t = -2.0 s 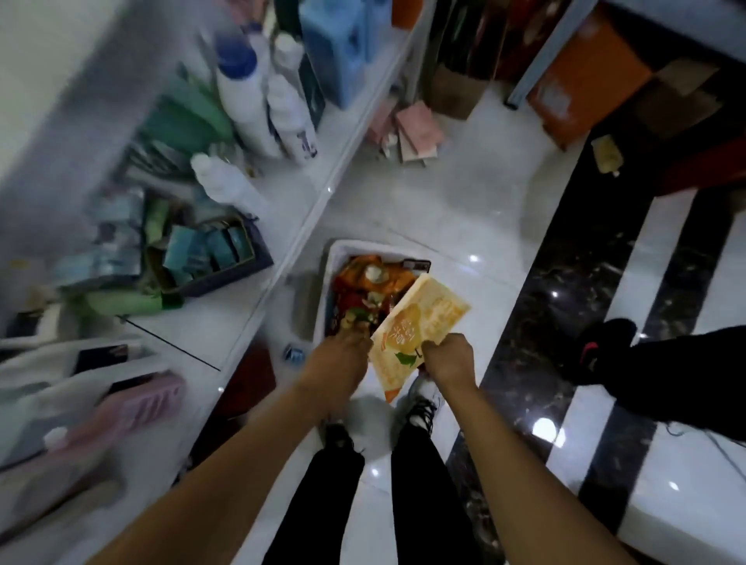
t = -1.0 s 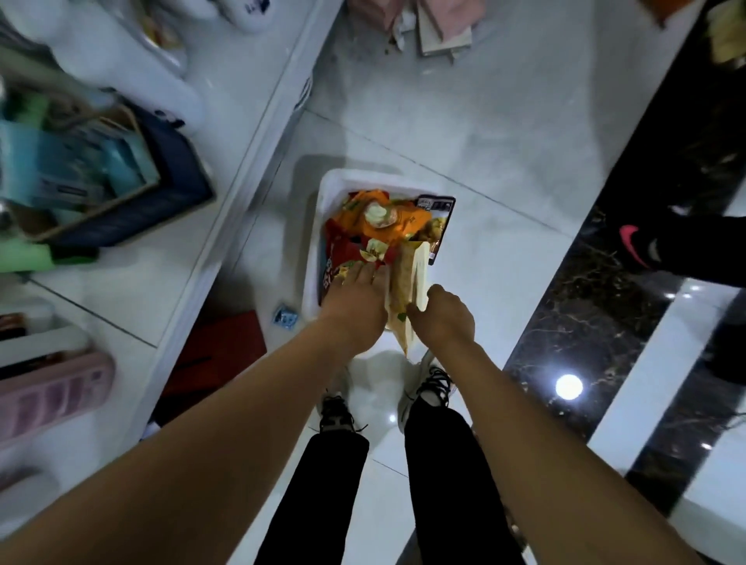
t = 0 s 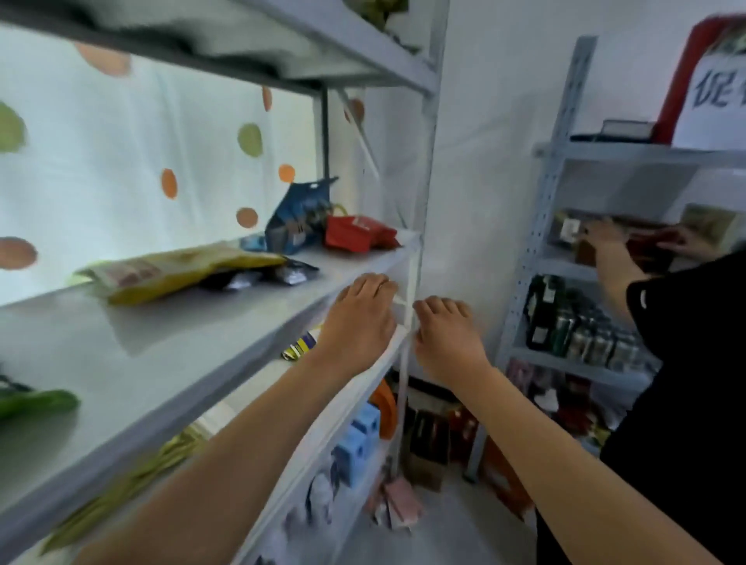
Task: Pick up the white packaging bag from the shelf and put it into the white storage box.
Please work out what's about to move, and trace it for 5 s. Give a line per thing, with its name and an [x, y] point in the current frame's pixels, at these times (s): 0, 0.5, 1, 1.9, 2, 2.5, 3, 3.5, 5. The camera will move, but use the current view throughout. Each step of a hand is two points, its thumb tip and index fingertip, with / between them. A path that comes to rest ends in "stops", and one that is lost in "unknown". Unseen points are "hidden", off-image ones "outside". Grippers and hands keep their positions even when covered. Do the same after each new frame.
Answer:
large white and yellow soy milk powder bag: [175, 271] [175, 271] [175, 271] [190, 265] [189, 264] [195, 261] [220, 229] [289, 205] [375, 249]
left hand: [385, 313]/[391, 285] [227, 303]/[215, 267] [209, 301]/[188, 259] [153, 290]/[149, 265] [151, 290]/[150, 269] [152, 296]/[160, 285] [119, 183]/[127, 178] [156, 178]/[169, 197] [353, 254]/[335, 236]
right hand: [420, 326]/[416, 302] [302, 283]/[290, 267] [259, 292]/[255, 287] [268, 291]/[263, 297] [268, 290]/[262, 296] [269, 292]/[262, 299] [272, 300]/[280, 314] [308, 262]/[307, 240] [385, 284]/[394, 277]

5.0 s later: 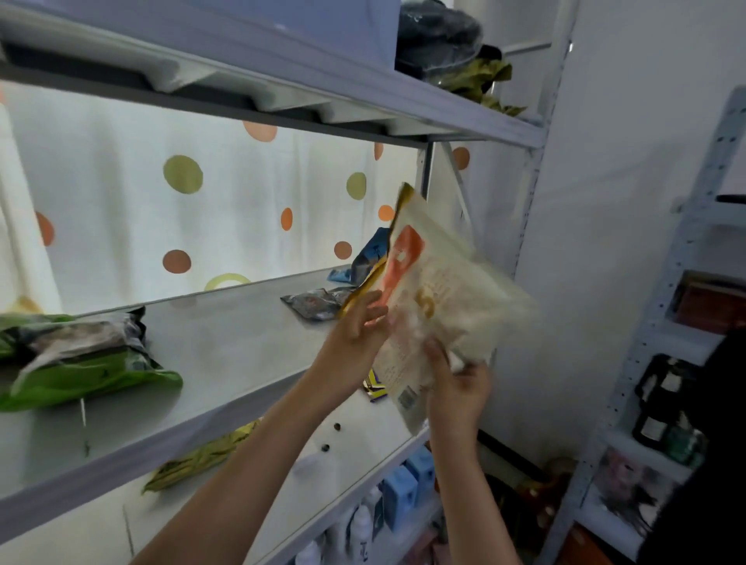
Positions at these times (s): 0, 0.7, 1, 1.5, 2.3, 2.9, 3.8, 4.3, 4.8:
large white and yellow soy milk powder bag: [434, 303] [279, 310] [264, 294] [253, 296] [218, 310] [214, 319] stops
dark brown chestnut packet: [312, 305] [312, 305] [312, 305] [312, 305] [312, 305] [312, 305] [350, 300] [360, 372] [320, 425]
left hand: [398, 309]/[389, 289] [264, 320]/[262, 297] [230, 312]/[232, 287] [193, 275]/[187, 268] [213, 304]/[219, 298] [289, 330]/[289, 307] [283, 323]/[284, 337] [356, 404]/[352, 397] [331, 461]/[321, 450]
right hand: [430, 340]/[440, 335] [318, 356]/[313, 301] [326, 355]/[331, 309] [295, 310]/[291, 300] [234, 333]/[240, 341] [330, 310]/[325, 289] [370, 332]/[355, 336] [369, 439]/[353, 432] [372, 483]/[349, 467]

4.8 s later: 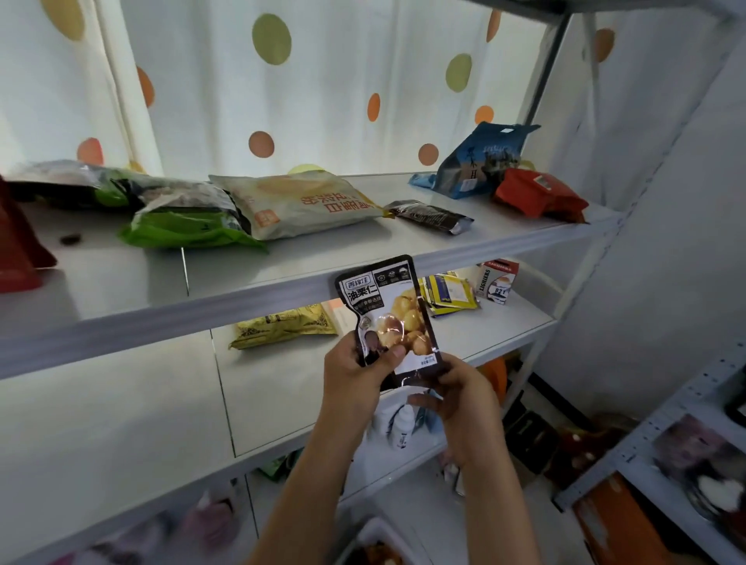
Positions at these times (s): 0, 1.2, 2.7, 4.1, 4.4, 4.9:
dark brown chestnut packet: [388, 322] [386, 332] [403, 370] [318, 191] [315, 189] [316, 195]
dark brown chestnut packet: [430, 215] [430, 215] [430, 215] [410, 205] [408, 208] [446, 221]
left hand: [401, 350]/[392, 339] [378, 332]/[393, 331] [383, 395]/[390, 377] [340, 219]/[337, 191] [344, 218]/[343, 185] [391, 242]/[401, 242]
right hand: [437, 381]/[417, 361] [414, 375]/[397, 356] [430, 391]/[423, 384] [402, 220]/[426, 202] [419, 215]/[428, 213] [462, 219]/[451, 236]

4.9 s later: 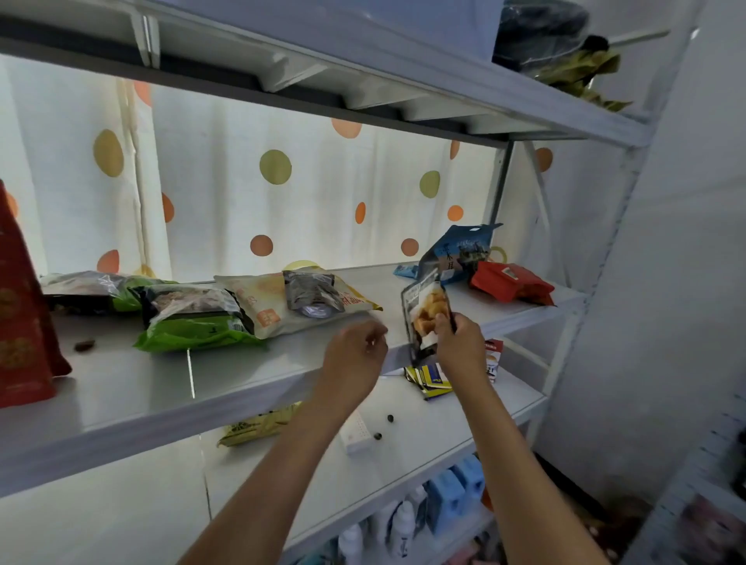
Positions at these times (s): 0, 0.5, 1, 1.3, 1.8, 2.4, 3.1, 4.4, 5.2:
dark brown chestnut packet: [427, 317] [415, 413] [371, 445] [362, 443] [357, 447] [370, 423] [398, 305] [407, 301] [407, 301]
left hand: [380, 337]/[389, 336] [417, 428]/[411, 421] [377, 461]/[368, 447] [358, 457]/[343, 447] [347, 456]/[358, 445] [353, 432]/[361, 429] [411, 334]/[403, 303] [499, 280]/[492, 269] [522, 307]/[503, 289]
right hand: [442, 313]/[434, 327] [438, 424]/[425, 420] [393, 453]/[380, 450] [385, 451]/[366, 452] [376, 476]/[373, 453] [387, 456]/[384, 445] [415, 336]/[411, 308] [526, 282]/[516, 283] [540, 279]/[531, 280]

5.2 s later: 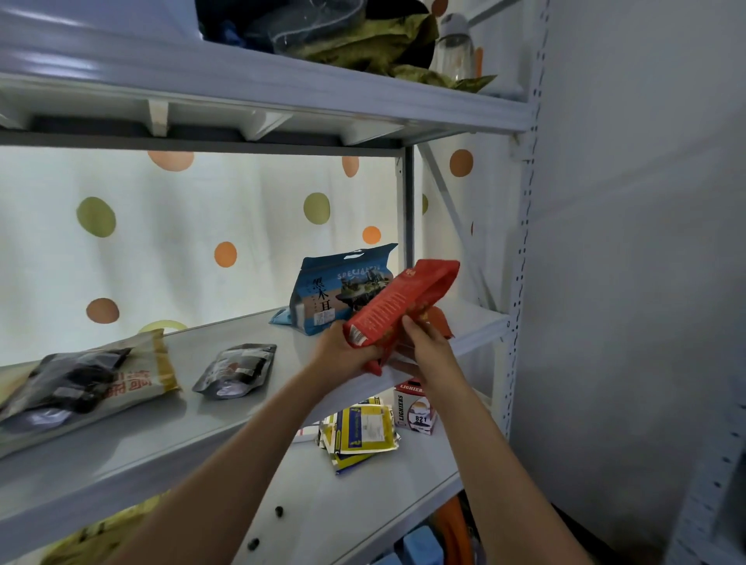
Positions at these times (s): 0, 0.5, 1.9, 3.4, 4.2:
red snack bag: [400, 305] [411, 341] [355, 471] outside outside
left hand: [383, 357]/[364, 334] [378, 407]/[374, 366] [342, 522]/[339, 444] outside outside
right hand: [399, 317]/[401, 317] [426, 303]/[419, 291] [326, 466]/[349, 435] outside outside

